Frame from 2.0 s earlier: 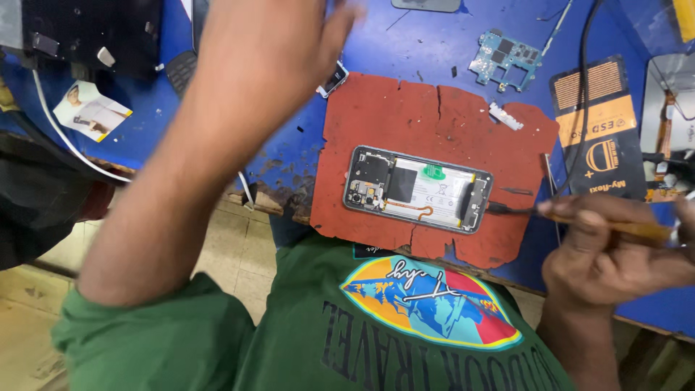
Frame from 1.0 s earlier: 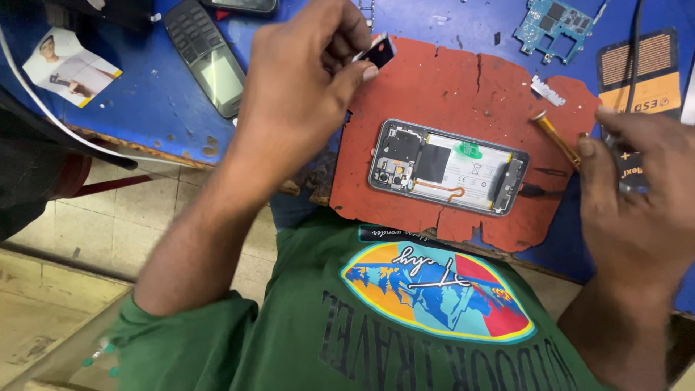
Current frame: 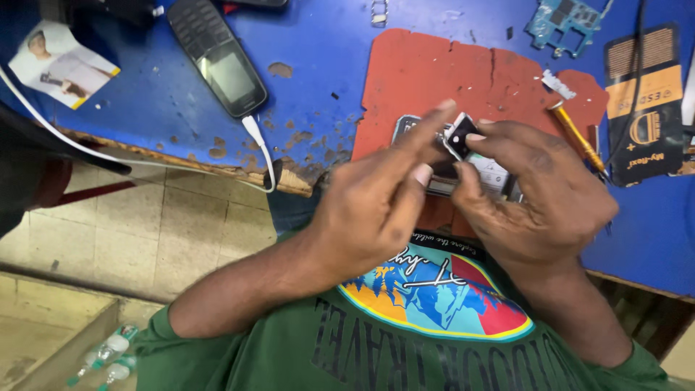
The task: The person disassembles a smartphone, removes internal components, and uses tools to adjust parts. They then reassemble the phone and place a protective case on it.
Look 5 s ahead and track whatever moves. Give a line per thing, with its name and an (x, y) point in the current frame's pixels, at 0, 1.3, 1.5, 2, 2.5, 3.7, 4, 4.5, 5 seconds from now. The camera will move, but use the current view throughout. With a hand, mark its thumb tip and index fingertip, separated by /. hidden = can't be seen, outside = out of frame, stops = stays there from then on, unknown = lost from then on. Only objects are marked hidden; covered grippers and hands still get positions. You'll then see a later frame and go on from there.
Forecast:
black square camera cover: (462, 136) (414, 173) (414, 174) (417, 172) (413, 176) (413, 176) (416, 173) (417, 172) (410, 179)
left hand: (416, 161)/(431, 107) (394, 191)/(402, 157) (393, 188)/(403, 156) (390, 189)/(411, 156) (383, 192)/(405, 159) (394, 192)/(406, 161) (392, 189)/(408, 167) (391, 191)/(402, 168) (389, 195)/(403, 145)
right hand: (458, 155)/(482, 135) (433, 199)/(416, 173) (438, 200)/(424, 176) (438, 203)/(424, 177) (426, 189)/(423, 163) (432, 191)/(424, 169) (437, 206)/(423, 174) (435, 209)/(421, 178) (421, 196)/(432, 157)

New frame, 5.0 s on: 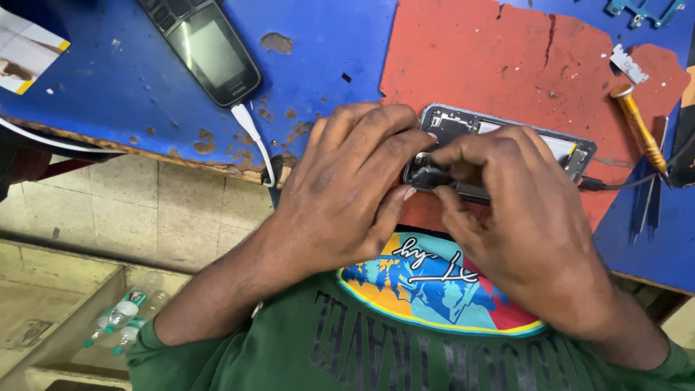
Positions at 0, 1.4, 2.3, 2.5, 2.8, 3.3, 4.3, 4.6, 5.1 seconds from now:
black square camera cover: (430, 176) (522, 167) (679, 98) outside stops
left hand: (402, 191)/(423, 135) (416, 181)/(421, 166) (420, 182)/(451, 122) (423, 200)/(468, 114) (426, 202)/(472, 109) (429, 199)/(467, 110) stops
right hand: (439, 193)/(457, 151) (527, 176)/(539, 177) unknown

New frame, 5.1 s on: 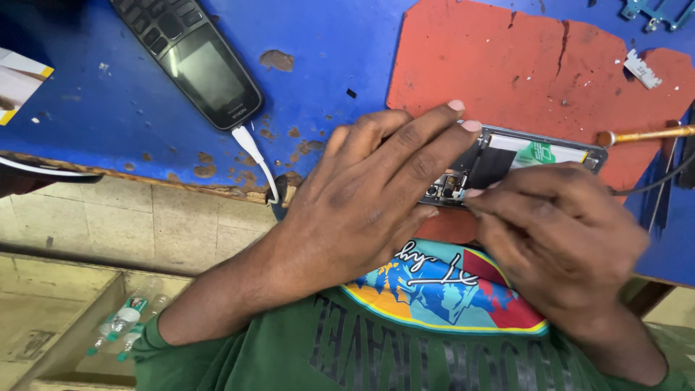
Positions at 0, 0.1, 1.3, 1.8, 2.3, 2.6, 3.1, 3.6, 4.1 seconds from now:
gold screwdriver: (649, 135) (649, 135) (649, 135) (649, 135) (649, 135) (649, 135) (645, 131) (494, 225) (446, 242)
left hand: (430, 217)/(465, 131) (427, 215)/(463, 128) (435, 214)/(461, 125) (435, 213)/(455, 122) (427, 213)/(460, 118) (426, 214)/(468, 120) (431, 213)/(478, 119) (420, 211)/(454, 113) (411, 204)/(452, 109)
right hand: (486, 197)/(483, 185) (471, 201)/(463, 186) (468, 194)/(457, 187) (451, 196)/(454, 183) (542, 192)/(550, 187) outside (677, 143)/outside (490, 225)/(525, 219) (429, 282)/(431, 275)

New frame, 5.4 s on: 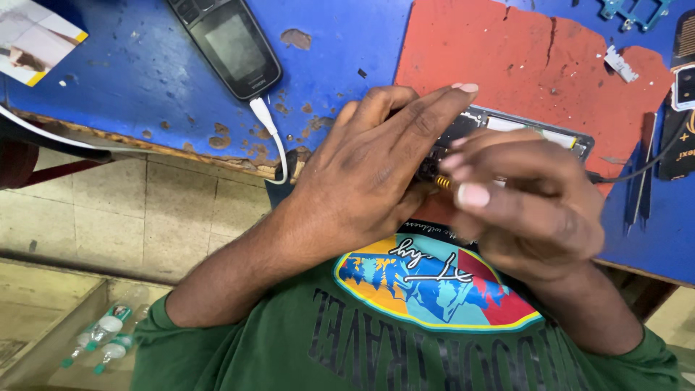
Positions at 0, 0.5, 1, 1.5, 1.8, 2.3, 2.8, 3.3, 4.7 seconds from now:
gold screwdriver: (451, 187) (485, 189) (486, 186) (481, 212) (480, 203) (474, 196) (479, 203) (476, 181) (446, 170)
left hand: (429, 180)/(466, 84) (427, 201)/(460, 115) (420, 188)/(413, 174) (414, 179)/(409, 171) (416, 180)/(414, 170) (407, 183)/(412, 170) (412, 175)/(417, 164) (425, 177)/(433, 158) (407, 175)/(409, 163)
right hand: (451, 208)/(468, 195) (520, 202)/(555, 185) (511, 182)/(537, 175) (451, 246)/(464, 235) (482, 239)/(484, 221) (471, 211)/(484, 207) (469, 214)/(488, 209) (525, 195)/(563, 178) (449, 191)/(455, 189)

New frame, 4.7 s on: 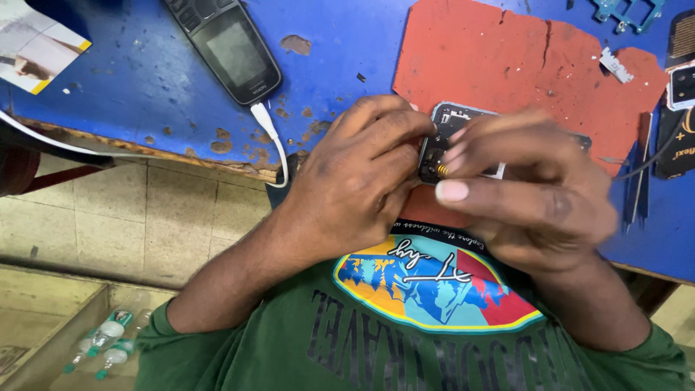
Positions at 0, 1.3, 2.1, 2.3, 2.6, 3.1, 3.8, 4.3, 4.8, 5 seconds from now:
gold screwdriver: (445, 172) (456, 174) (469, 169) (461, 169) (460, 171) (453, 171) (479, 177) (483, 197) (483, 184) (478, 178)
left hand: (406, 176)/(409, 165) (416, 165)/(418, 150) (417, 174)/(420, 165) (417, 176)/(417, 167) (413, 177)/(418, 165) (417, 176)/(420, 161) (426, 177)/(420, 164) (420, 183)/(417, 169) stops
right hand: (448, 192)/(454, 190) (450, 184)/(467, 181) (506, 166)/(527, 161) (493, 164)/(513, 160) (477, 173)/(486, 172) (459, 185)/(474, 183) (513, 178)/(543, 168) (457, 222)/(476, 205) (478, 203)/(483, 201) (486, 187)/(495, 187)

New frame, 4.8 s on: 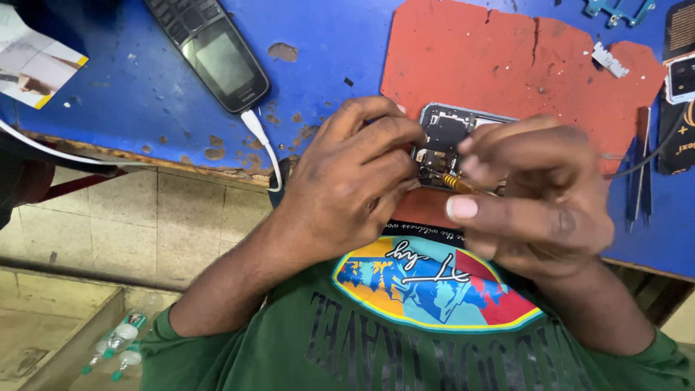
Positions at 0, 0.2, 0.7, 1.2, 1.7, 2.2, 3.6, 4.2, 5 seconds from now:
opened smartphone: (478, 135) (478, 135) (478, 135) (478, 135) (478, 135) (478, 135) (500, 140) (535, 143) (546, 156)
gold screwdriver: (462, 186) (459, 179) (465, 184) (473, 184) (623, 154) (527, 79) (551, 97) stops
left hand: (409, 186)/(409, 171) (410, 186)/(407, 172) (411, 182)/(412, 167) (427, 176)/(427, 159) (428, 76)/(438, 54) (416, 196)/(442, 93) (413, 150)/(451, 108) (461, 131)/(484, 112) (484, 168)/(475, 141)
right hand: (461, 204)/(462, 202) (471, 189)/(475, 188) (474, 183)/(481, 186) (504, 194)/(546, 181) (568, 149)/(625, 123) (550, 102)/(553, 98) (479, 181)/(493, 146) (535, 157)/(544, 137) (519, 170)/(606, 157)

